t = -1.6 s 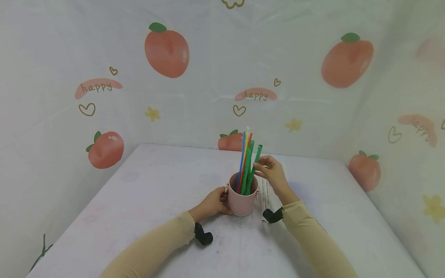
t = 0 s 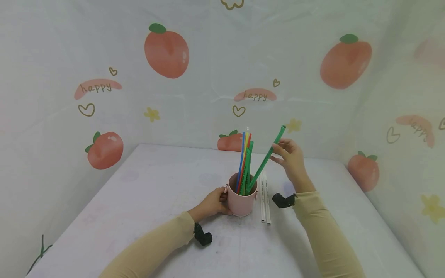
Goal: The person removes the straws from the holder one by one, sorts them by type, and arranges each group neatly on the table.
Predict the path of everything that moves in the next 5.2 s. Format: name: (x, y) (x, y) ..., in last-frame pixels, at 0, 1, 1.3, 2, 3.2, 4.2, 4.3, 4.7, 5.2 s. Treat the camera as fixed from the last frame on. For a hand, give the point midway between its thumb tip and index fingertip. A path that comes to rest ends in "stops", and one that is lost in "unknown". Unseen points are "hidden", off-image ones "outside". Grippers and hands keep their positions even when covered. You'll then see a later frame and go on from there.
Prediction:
green wrapped straw: (266, 158) (282, 154) (283, 157) (282, 167) (276, 182) (275, 189) (275, 191) (274, 194) (273, 197)
right hand: (274, 144) (292, 139) (292, 141) (289, 150) (277, 163) (274, 171) (274, 172) (272, 177) (272, 181)

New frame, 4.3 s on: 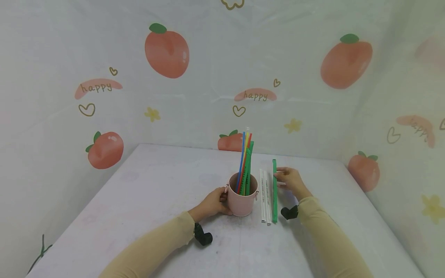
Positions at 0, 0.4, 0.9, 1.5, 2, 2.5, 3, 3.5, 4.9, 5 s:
right hand: (274, 172) (272, 177) (272, 181) (271, 181) (271, 182) (272, 183) (272, 182) (272, 183) (267, 171) (265, 169)

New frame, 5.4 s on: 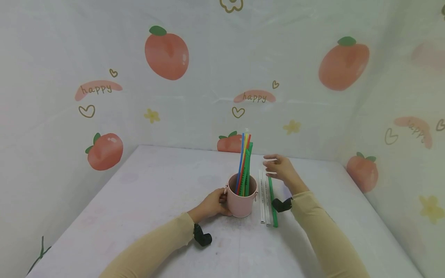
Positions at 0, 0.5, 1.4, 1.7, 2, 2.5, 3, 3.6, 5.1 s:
green wrapped straw: hidden hidden hidden hidden (246, 171) (245, 171) (245, 171) (244, 170) (255, 167)
right hand: (263, 161) (256, 158) (245, 166) (244, 167) (244, 167) (243, 168) (242, 168) (242, 168) (257, 155)

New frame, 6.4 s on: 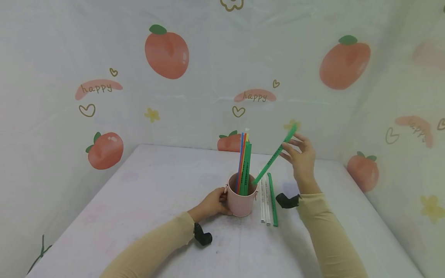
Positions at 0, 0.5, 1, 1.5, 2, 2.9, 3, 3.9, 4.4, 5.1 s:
green wrapped straw: (275, 155) (286, 154) (287, 159) (285, 169) (284, 180) (281, 194) (281, 194) (279, 199) stops
right hand: (287, 138) (296, 138) (294, 143) (291, 151) (286, 162) (279, 177) (278, 178) (277, 183) stops

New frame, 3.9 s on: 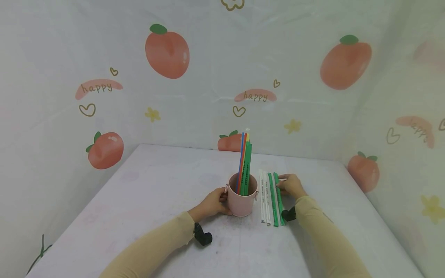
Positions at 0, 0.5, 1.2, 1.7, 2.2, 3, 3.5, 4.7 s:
right hand: (277, 183) (277, 184) (276, 184) (277, 185) (277, 185) (277, 184) (276, 176) (262, 158)

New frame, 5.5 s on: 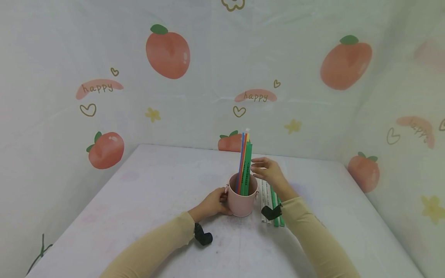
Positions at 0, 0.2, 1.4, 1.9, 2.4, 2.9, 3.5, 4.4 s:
green wrapped straw: (248, 169) (248, 169) (249, 169) (250, 170) (252, 168) (252, 169) (256, 164) (266, 156)
right hand: (250, 165) (249, 166) (247, 168) (250, 168) (252, 166) (252, 163) (257, 157) (268, 143)

